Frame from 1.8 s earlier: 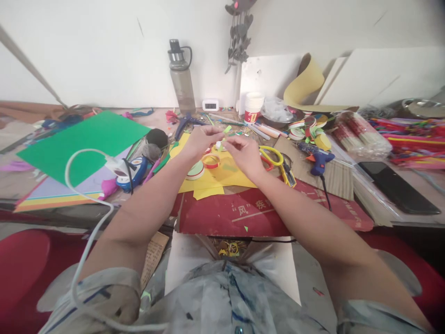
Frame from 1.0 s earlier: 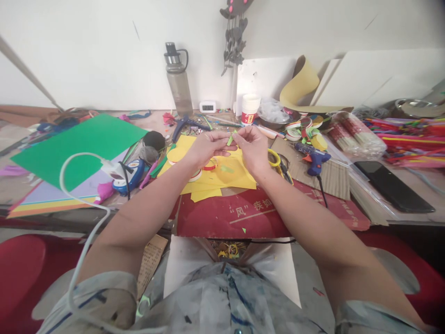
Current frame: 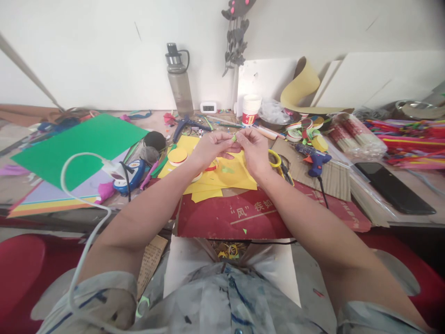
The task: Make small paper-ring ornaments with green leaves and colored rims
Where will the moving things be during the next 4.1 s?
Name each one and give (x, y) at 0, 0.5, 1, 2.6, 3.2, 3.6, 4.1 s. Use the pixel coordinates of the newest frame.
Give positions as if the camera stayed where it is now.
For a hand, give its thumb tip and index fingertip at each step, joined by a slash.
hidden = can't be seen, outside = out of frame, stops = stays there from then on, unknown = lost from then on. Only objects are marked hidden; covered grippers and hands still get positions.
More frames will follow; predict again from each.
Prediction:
light green paper leaf: (234, 138) (233, 141) (234, 138) (220, 130) stops
left hand: (239, 140)/(238, 141) (240, 135)/(236, 143) (238, 140)/(236, 144) (221, 133)/(218, 139) (221, 137)/(218, 140) (221, 138)/(218, 141) (221, 137)/(214, 139)

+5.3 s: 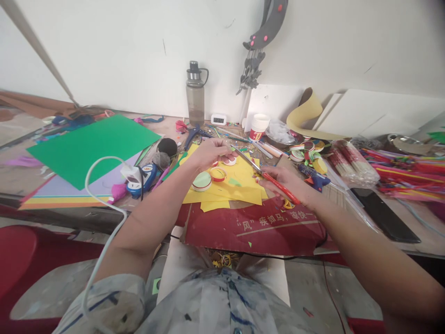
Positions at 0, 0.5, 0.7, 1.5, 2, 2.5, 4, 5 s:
light green paper leaf: (233, 148) (232, 148) (233, 149) (233, 151) (233, 150) (228, 135) (231, 138) (236, 144)
red-handled scissors: (263, 173) (260, 172) (259, 172) (259, 173) (260, 172) hidden (256, 164) (266, 174)
left hand: (234, 153)/(227, 154) (233, 153)/(228, 152) (233, 153)/(229, 153) (232, 155)/(229, 154) (234, 152)/(229, 152) (230, 138)/(225, 143) (235, 140)/(230, 145) (236, 147)/(233, 152)
right hand: (253, 184)/(257, 183) (249, 180)/(249, 178) stops

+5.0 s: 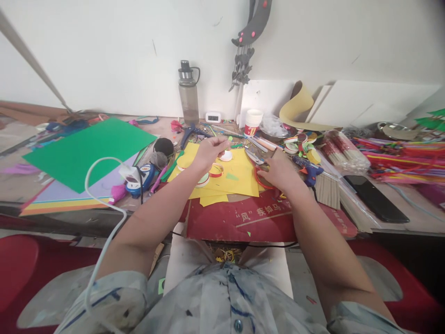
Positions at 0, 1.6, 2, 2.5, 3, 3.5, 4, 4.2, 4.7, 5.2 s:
light green paper leaf: (230, 139) (240, 169) stops
red-and-white paper ring ornament with dark green leaf: hidden (207, 157) (207, 156) (208, 154) (210, 143) (224, 146) (224, 143) (220, 137) (221, 139) (225, 144)
left hand: (231, 142)/(228, 147) (201, 153)/(199, 153) (212, 158)/(205, 156) (212, 162)/(209, 149) (217, 143)/(210, 137) (230, 149)/(221, 139) (229, 147)/(224, 141) (227, 142)/(220, 134) (227, 142)/(219, 135) (230, 147)/(228, 141)
right hand: (259, 170)/(266, 166) (242, 163)/(237, 165) (244, 161)/(239, 162) (242, 159)/(239, 162) (243, 157)/(240, 158) (240, 165)/(236, 164) (267, 158)/(265, 159) (290, 160)/(288, 162) (297, 170)/(303, 170) unknown

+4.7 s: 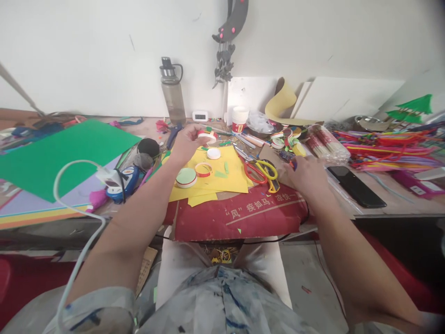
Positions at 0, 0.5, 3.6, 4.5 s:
red-and-white paper ring ornament with dark green leaf: (207, 137) (211, 142) (206, 139) (201, 129)
blue hot glue gun: (294, 163) hidden hidden (305, 161)
left hand: (213, 140)/(205, 133) (216, 145)/(213, 139) (211, 142)/(208, 137) (208, 132)/(199, 125)

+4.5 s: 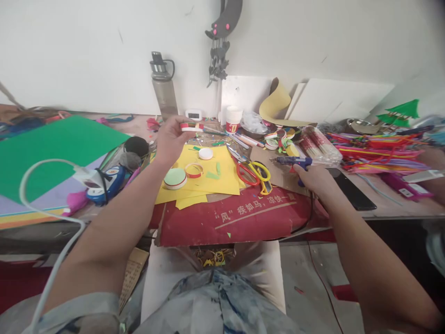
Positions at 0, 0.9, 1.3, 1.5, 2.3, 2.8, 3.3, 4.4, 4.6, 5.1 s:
light green paper leaf: (218, 169) (218, 169) (217, 171) (216, 171) (214, 174) (216, 174) (214, 176) (219, 171) (220, 170) (222, 150)
red-and-white paper ring ornament with dark green leaf: (192, 128) (192, 129) (195, 130) (196, 131) (199, 136) stops
left hand: (198, 131)/(189, 124) (199, 132)/(189, 126) (200, 131)/(190, 127) (202, 133)/(191, 128) (205, 138)/(195, 131) stops
right hand: (295, 167)/(299, 175) (222, 165)/(219, 168) (216, 178)/(214, 180) (217, 178)/(215, 181) (220, 174)/(219, 178) (221, 173)/(217, 176) (219, 171)/(217, 174) unknown

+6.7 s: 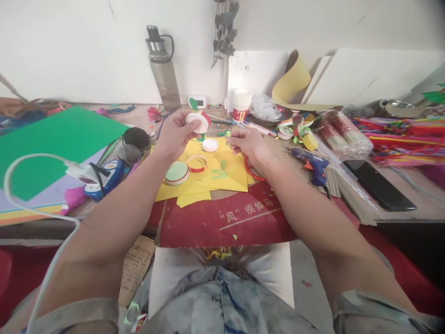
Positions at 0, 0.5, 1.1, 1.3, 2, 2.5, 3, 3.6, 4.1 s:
light green paper leaf: (229, 135) (241, 120) (225, 127) (239, 120) (253, 112) (219, 130) (217, 129) (219, 128) (226, 123)
red-and-white paper ring ornament with dark green leaf: (198, 122) (211, 139) (212, 135) (210, 135) (200, 123) (211, 136) stops
left hand: (203, 119)/(193, 117) (215, 139)/(208, 131) (215, 145)/(210, 135) (215, 141)/(209, 133) (206, 126)/(194, 119) (216, 142)/(206, 133) (216, 143)/(207, 133) (216, 141)/(207, 132) (215, 138)/(205, 131)
right hand: (221, 140)/(229, 140) (237, 124)/(238, 122) (228, 126)/(228, 126) (233, 125)/(231, 122) (241, 114)/(242, 112) (224, 129)/(221, 127) (223, 131)/(217, 132) (222, 133)/(214, 133) (225, 129)/(218, 132)

